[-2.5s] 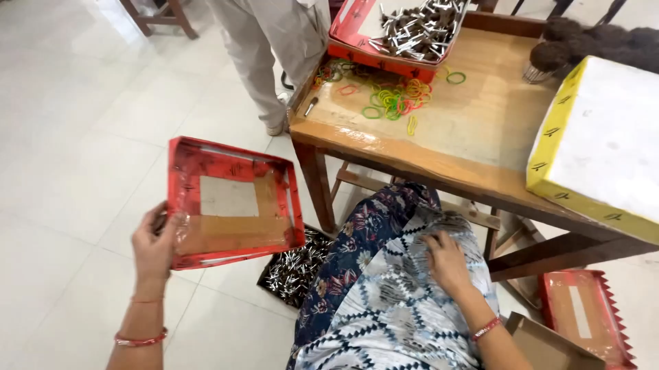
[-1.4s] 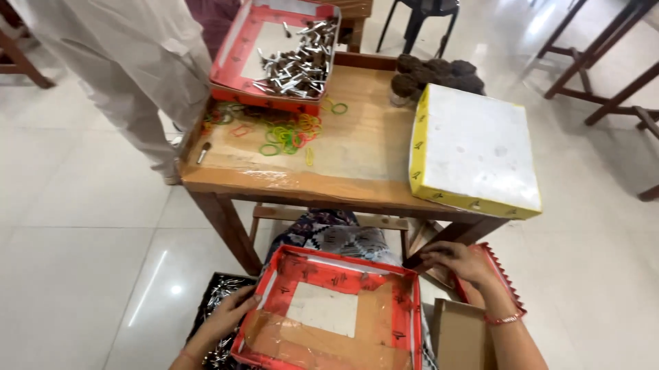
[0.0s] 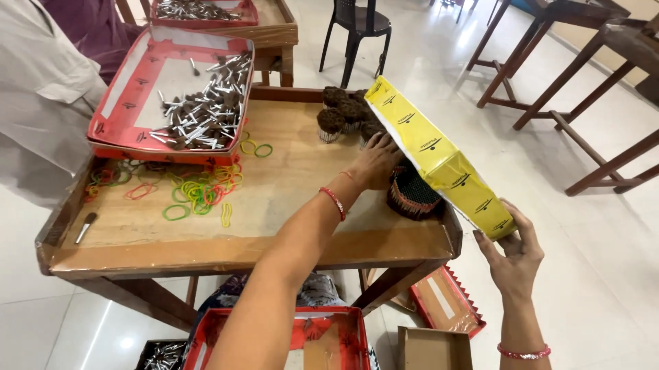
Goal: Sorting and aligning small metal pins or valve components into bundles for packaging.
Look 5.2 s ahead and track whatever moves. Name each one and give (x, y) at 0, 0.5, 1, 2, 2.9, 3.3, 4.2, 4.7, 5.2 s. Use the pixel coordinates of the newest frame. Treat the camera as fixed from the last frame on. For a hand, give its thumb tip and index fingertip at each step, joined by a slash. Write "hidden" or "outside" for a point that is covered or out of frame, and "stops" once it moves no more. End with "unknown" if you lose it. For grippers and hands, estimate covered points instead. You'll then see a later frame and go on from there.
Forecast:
white and yellow box lid: (438, 159) (419, 176) (396, 197) stops
large bundle of metal-stemmed brush heads: (414, 192) (324, 186) (270, 200) (270, 207) (270, 225) (276, 216) (271, 206) stops
left hand: (390, 176)/(405, 144) (329, 215)/(336, 174) (292, 214)/(268, 172) (259, 215)/(244, 196) (236, 181)/(231, 186) (194, 165)/(187, 173) (266, 206)/(251, 179) (230, 210)/(223, 206) (212, 195)/(202, 183)
right hand: (478, 233)/(502, 205) (462, 246)/(487, 217) (417, 263)/(429, 220) (270, 230)/(281, 179) (276, 251)/(254, 192) (279, 245)/(269, 183) (270, 235)/(269, 177) (273, 233)/(270, 171) (274, 234)/(271, 172)

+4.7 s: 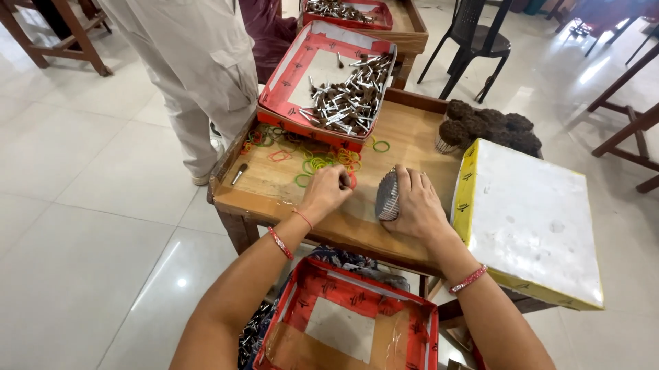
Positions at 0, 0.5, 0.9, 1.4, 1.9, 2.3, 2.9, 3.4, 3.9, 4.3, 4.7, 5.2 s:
large bundle of metal-stemmed brush heads: (393, 196) (394, 195) (389, 192) (387, 191) (384, 195) (381, 193) (383, 191) (386, 190) (386, 194) (385, 194) (393, 188) (391, 182)
left hand: (348, 188)/(344, 182) (341, 170)/(338, 157) (384, 204)/(380, 187) (374, 204)/(368, 178) (369, 166)/(365, 166) (368, 170)/(364, 168) (327, 173)/(326, 167) (388, 151)/(395, 156) (383, 153)/(395, 152) (382, 162)/(391, 154) (379, 167)/(393, 164) (369, 169)/(373, 164)
right hand: (385, 219)/(403, 163) (386, 220)/(403, 164) (387, 215)/(401, 166) (384, 210)/(397, 167) (381, 220)/(394, 162) (378, 221)/(392, 164) (377, 219)/(394, 162) (382, 216)/(392, 166) (380, 222)/(391, 165) (380, 223)/(390, 160) (387, 208)/(385, 165) (379, 219)/(397, 165)

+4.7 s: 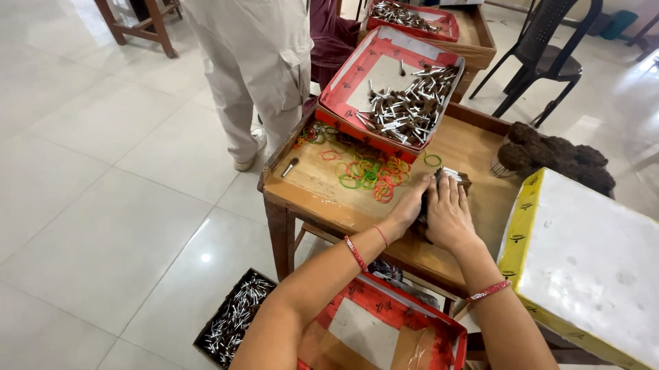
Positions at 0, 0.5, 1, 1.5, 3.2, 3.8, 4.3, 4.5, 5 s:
large bundle of metal-stemmed brush heads: (441, 200) (441, 194) (442, 197) (445, 192) (461, 196) (461, 196) (453, 192) (453, 188) (463, 183)
left hand: (426, 178)/(440, 176) (418, 178)/(420, 174) (422, 184)/(426, 179) (432, 194)/(429, 183) outside (378, 320)/(387, 311) (377, 327)/(386, 319) (371, 328)/(381, 321) (370, 330)/(378, 324)
right hand: (428, 220)/(434, 176) (419, 230)/(448, 178) (417, 222)/(439, 187) (421, 229)/(442, 191) (535, 366)/(560, 360) (440, 241)/(454, 217) (426, 226)/(447, 197) (427, 222)/(443, 194) (427, 216)/(433, 193)

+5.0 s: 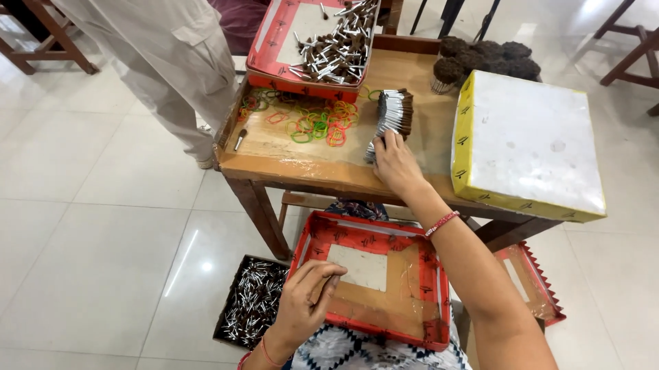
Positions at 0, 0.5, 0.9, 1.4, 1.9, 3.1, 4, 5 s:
small bunch of metal-stemmed brush heads: hidden (374, 157) (384, 146) (377, 220) (366, 285) (374, 267) (381, 262) hidden
left hand: (335, 278)/(341, 271) (333, 284)/(338, 277) (332, 262)/(338, 254) (385, 254)/(378, 184) (376, 309)/(388, 259) (350, 238)/(365, 235) (388, 241)/(388, 225) (391, 234)/(392, 221)
right hand: (378, 164)/(377, 141) (373, 172)/(377, 148) (375, 162)/(382, 148) (369, 228)/(363, 216) (361, 275)/(352, 267) (391, 255)/(373, 243) (396, 239)/(379, 230) (396, 231)/(382, 222)

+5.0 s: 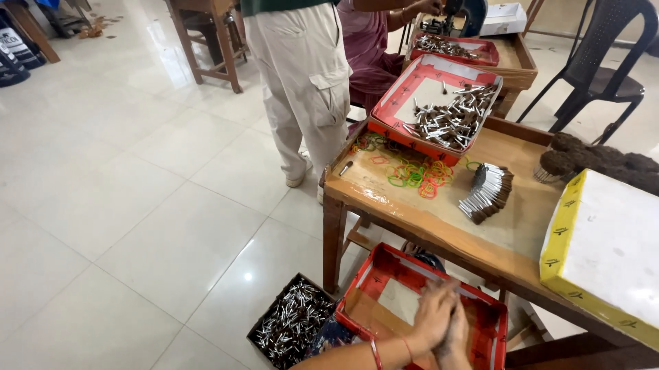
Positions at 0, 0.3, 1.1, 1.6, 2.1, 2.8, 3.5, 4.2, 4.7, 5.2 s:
left hand: (453, 297)/(457, 286) (451, 296)/(457, 283) (449, 293)/(454, 280) (449, 293)/(452, 281) (452, 294)/(455, 280) (454, 297)/(457, 282) (454, 303)/(459, 289) (451, 303)/(455, 288) (452, 316)/(456, 299) (458, 314)/(461, 297)
right hand: (458, 299)/(443, 285) (457, 298)/(442, 287) (453, 297)/(441, 284) (455, 300)/(441, 288) (456, 301)/(442, 288) (455, 300)/(443, 285) (455, 302)/(441, 288) (452, 309)/(437, 295) (457, 317)/(442, 303) (462, 315)/(445, 298)

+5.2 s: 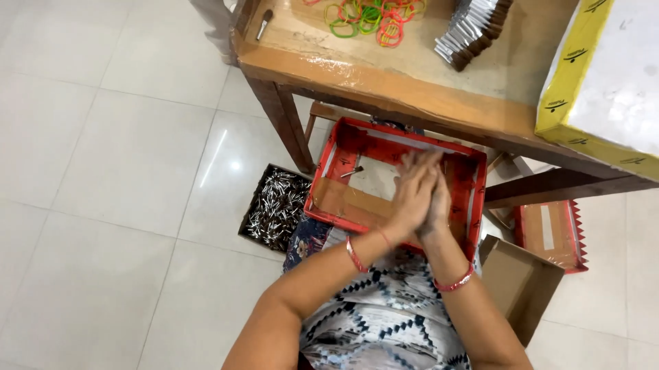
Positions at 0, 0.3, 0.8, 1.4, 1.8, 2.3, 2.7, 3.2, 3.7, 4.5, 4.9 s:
small bunch of metal-stemmed brush heads: hidden hidden (432, 186) (441, 177) (417, 186) (416, 193) (417, 192) (412, 193) (410, 198) hidden hidden
left hand: (435, 173)/(437, 153) (434, 176)/(438, 156) (443, 177)/(441, 157) (394, 278)/(384, 267) (399, 213)/(394, 203) (406, 213)/(399, 209) (404, 206)/(398, 206) (389, 185)/(387, 180) (395, 168)/(405, 156) (421, 187)/(424, 169) (405, 180)/(407, 162)
right hand: (439, 170)/(420, 155) (436, 173)/(419, 157) (444, 178)/(425, 158) (464, 161)/(446, 149) (441, 172)/(424, 162) (444, 178)/(420, 170) (455, 181)/(423, 170) (438, 179)/(415, 170) (425, 183)/(407, 172) (420, 189)/(404, 172) (409, 186)/(391, 176)

